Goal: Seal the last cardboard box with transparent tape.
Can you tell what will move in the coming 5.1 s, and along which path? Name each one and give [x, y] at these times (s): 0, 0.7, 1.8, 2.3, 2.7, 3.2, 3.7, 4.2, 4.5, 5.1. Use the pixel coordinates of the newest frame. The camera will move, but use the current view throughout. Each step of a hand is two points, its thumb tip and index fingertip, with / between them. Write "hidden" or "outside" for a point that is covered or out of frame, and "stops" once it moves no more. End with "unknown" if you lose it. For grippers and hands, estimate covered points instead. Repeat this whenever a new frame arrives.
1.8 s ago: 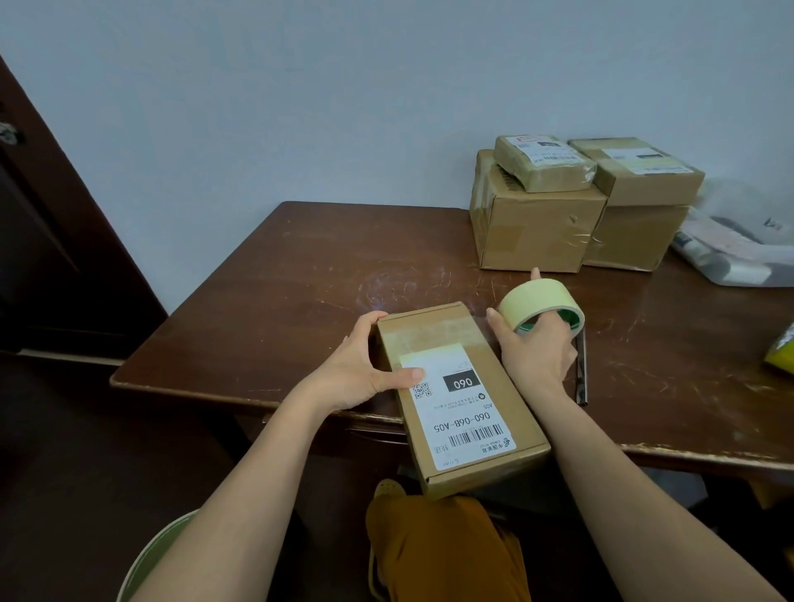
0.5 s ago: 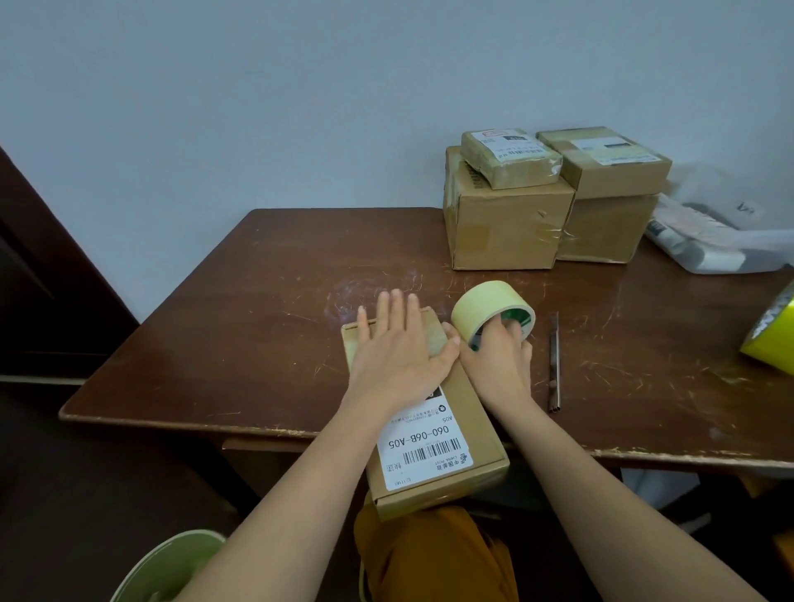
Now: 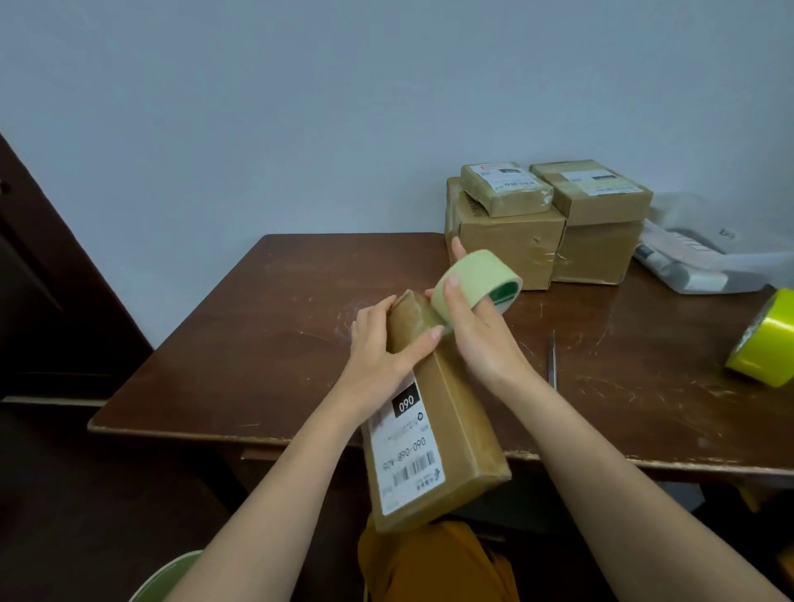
flat cardboard box with white label: [432, 416] [430, 420] [433, 429] [427, 419] [438, 425] [458, 438] [459, 425] stops
pale transparent tape roll: [476, 287] [482, 303] [461, 320] [456, 312] [411, 316] [415, 348] [489, 299] [496, 316] [497, 324] [496, 326]
left hand: [442, 329]/[405, 293] [424, 350]/[386, 299] [428, 361]/[437, 336] [446, 367]/[388, 288] [422, 367]/[353, 310] [419, 407]/[376, 363] [411, 410]/[375, 367] [412, 411]/[376, 366] [415, 411]/[379, 366] [421, 393]/[397, 343]
right hand: [448, 277]/[459, 235] [444, 287]/[476, 258] [422, 326]/[443, 315] [450, 275]/[462, 252] [373, 284]/[375, 275] [378, 333]/[388, 336] [445, 309]/[495, 258] [450, 328]/[479, 317] [453, 333]/[480, 329] [453, 331]/[484, 318]

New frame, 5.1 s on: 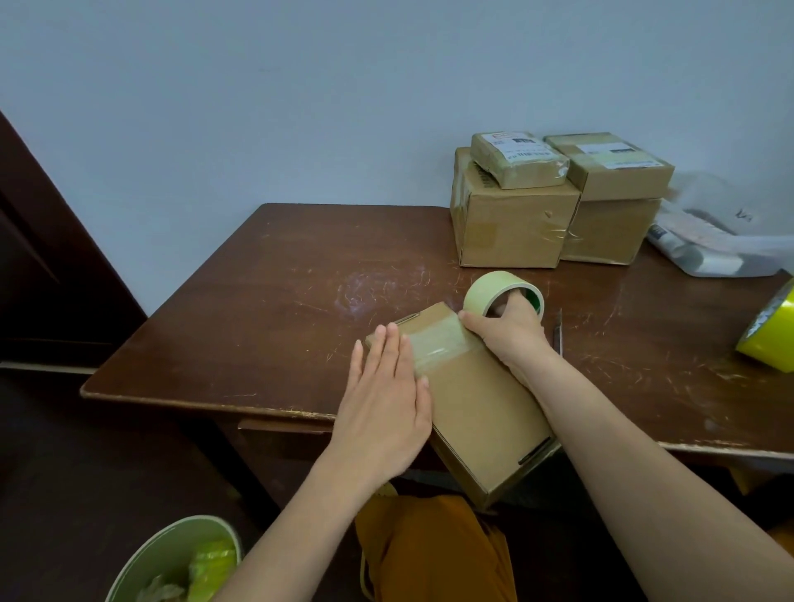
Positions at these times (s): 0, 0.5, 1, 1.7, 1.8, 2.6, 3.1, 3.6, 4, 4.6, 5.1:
flat cardboard box with white label: [464, 401] [468, 398] [469, 399] [488, 386] [484, 391] [451, 396] [452, 396] [458, 394] [463, 383] [446, 335] [445, 339]
pale transparent tape roll: [504, 303] [497, 299] [498, 305] [489, 246] [474, 247] [474, 268] [468, 292] [465, 287] [446, 289] [410, 326] [406, 321]
left hand: [426, 368]/[402, 316] [493, 371]/[453, 308] [496, 350]/[454, 297] [472, 304]/[414, 252] [486, 311]/[413, 244] [434, 341]/[385, 283] [432, 342]/[384, 283] [427, 302]/[385, 280] [413, 290]/[370, 292] [412, 369]/[372, 332] [424, 357]/[404, 305]
right hand: [459, 307]/[491, 295] [463, 284]/[474, 290] [480, 279]/[479, 298] [458, 212]/[466, 173] [431, 221]/[441, 175] [432, 250]/[442, 247] [439, 276]/[431, 270] [431, 293]/[421, 282] [439, 285]/[435, 294] [460, 374]/[426, 342] [417, 353]/[414, 345]

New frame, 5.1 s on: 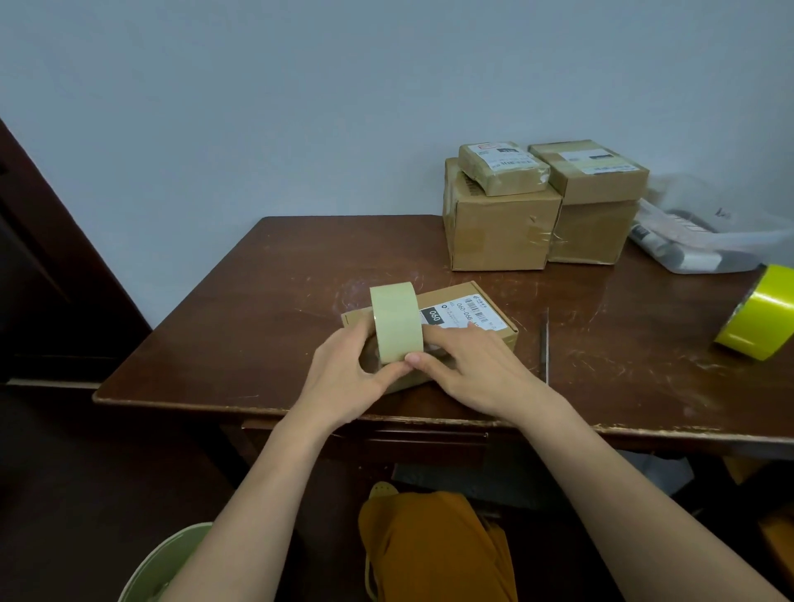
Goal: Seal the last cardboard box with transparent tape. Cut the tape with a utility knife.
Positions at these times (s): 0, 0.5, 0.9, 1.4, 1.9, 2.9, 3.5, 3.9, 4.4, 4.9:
pale transparent tape roll: [397, 321] [388, 294] [392, 293] [389, 294] [386, 293] [384, 288] [375, 291] [381, 289] [379, 288] [374, 287]
silver utility knife: [545, 350] [545, 350] [545, 350] [545, 350] [545, 350] [518, 327] [551, 316] [546, 318] [494, 337] [476, 336]
left hand: [414, 354]/[395, 307] [395, 329]/[378, 305] [401, 330]/[398, 319] [410, 336]/[409, 314] [407, 339]/[407, 317] [407, 323]/[408, 313] [401, 334]/[399, 318] stops
right hand: [407, 350]/[406, 344] [408, 323]/[411, 329] [411, 319]/[421, 330] [423, 325]/[418, 306] [528, 343]/[552, 329] [490, 319]/[503, 307] [545, 338]/[536, 294] [522, 313]/[515, 302] [455, 313]/[462, 339] [447, 313]/[450, 335]

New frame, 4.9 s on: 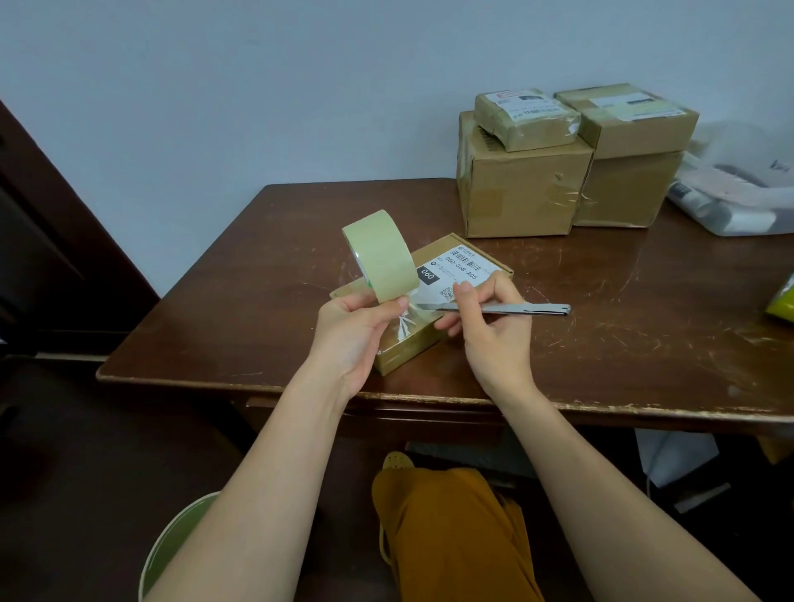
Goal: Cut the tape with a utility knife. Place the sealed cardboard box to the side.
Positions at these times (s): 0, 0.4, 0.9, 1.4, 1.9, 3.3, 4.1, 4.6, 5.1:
flat cardboard box with white label: [424, 299] [424, 299] [424, 299] [424, 299] [424, 299] [424, 299] [424, 299] [422, 299] [412, 314]
pale transparent tape roll: [380, 256] [376, 255] [376, 256] [390, 255] [608, 301] [652, 269] stops
silver utility knife: [494, 308] [524, 311] [476, 346] [498, 342] stops
left hand: [406, 304]/[406, 284] [405, 303]/[402, 283] [405, 303]/[401, 283] [414, 310]/[408, 286] [564, 352]/[537, 329] [601, 321]/[553, 283] [584, 330]/[553, 290] [368, 298]/[380, 300] [362, 319]/[370, 317]
right hand: [461, 283]/[464, 308] [506, 294]/[513, 279] [489, 340]/[460, 286] [493, 312]/[480, 269] [579, 318]/[588, 303] [611, 298]/[622, 284] [589, 335]/[665, 281] [508, 323]/[488, 297] [415, 330]/[395, 313]

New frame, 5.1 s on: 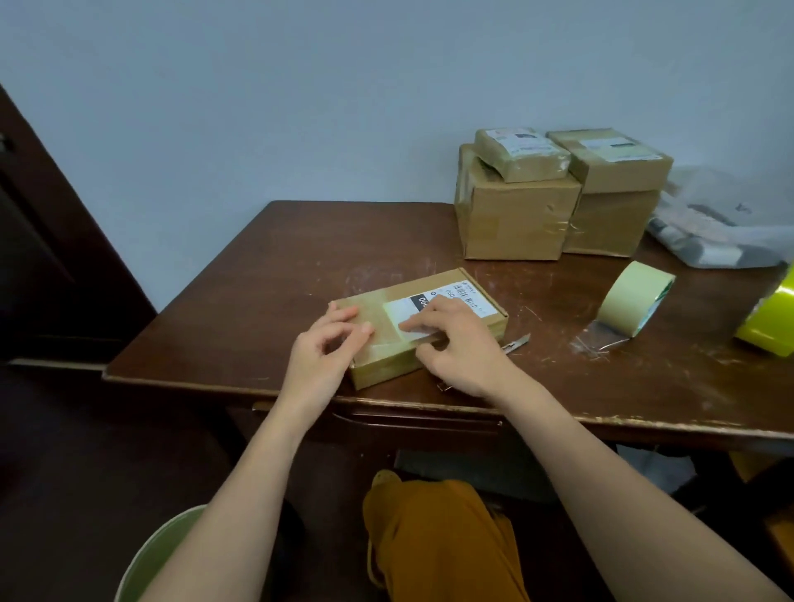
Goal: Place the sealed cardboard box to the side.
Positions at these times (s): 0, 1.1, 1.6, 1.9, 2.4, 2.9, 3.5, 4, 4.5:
flat cardboard box with white label: [417, 325] [417, 320] [417, 322] [416, 324] [424, 328] [408, 317] [403, 302] [407, 291] [430, 296]
left hand: [370, 329]/[377, 328] [379, 343]/[374, 351] [370, 342]/[341, 311] [343, 336]/[363, 324] [330, 342]/[350, 319] [351, 341]/[356, 341] [350, 327]/[357, 332] [381, 310]/[369, 303] [394, 321]/[385, 304]
right hand: [419, 341]/[400, 325] [387, 328]/[398, 335] [388, 332]/[404, 314] [426, 341]/[394, 315] [374, 408]/[345, 340] [391, 347]/[386, 320] [415, 340]/[419, 318] [449, 301]/[458, 277] [498, 311]/[456, 313]

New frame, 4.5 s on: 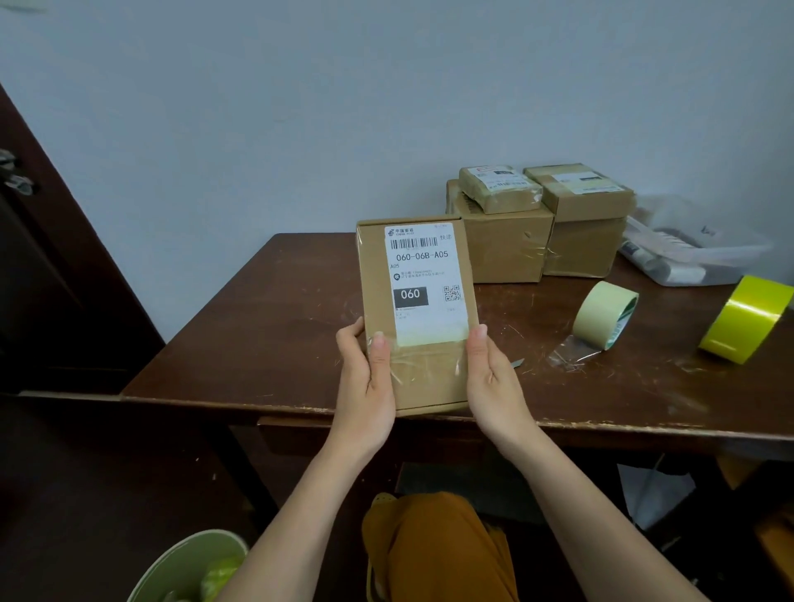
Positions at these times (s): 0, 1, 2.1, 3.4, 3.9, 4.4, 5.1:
flat cardboard box with white label: [418, 315] [416, 288] [423, 273] [408, 266] [414, 247] [420, 246] [420, 246]
left hand: [384, 336]/[377, 322] [395, 300]/[410, 287] [367, 285]/[404, 315] [405, 297]/[376, 269] [388, 274]/[378, 257] [383, 277]/[372, 262] [424, 367]/[436, 359]
right hand: [475, 327]/[441, 330] [393, 312]/[399, 291] [487, 278]/[431, 301] [430, 308]/[426, 284] [420, 306]/[426, 268] [421, 311]/[426, 277] [481, 376]/[478, 375]

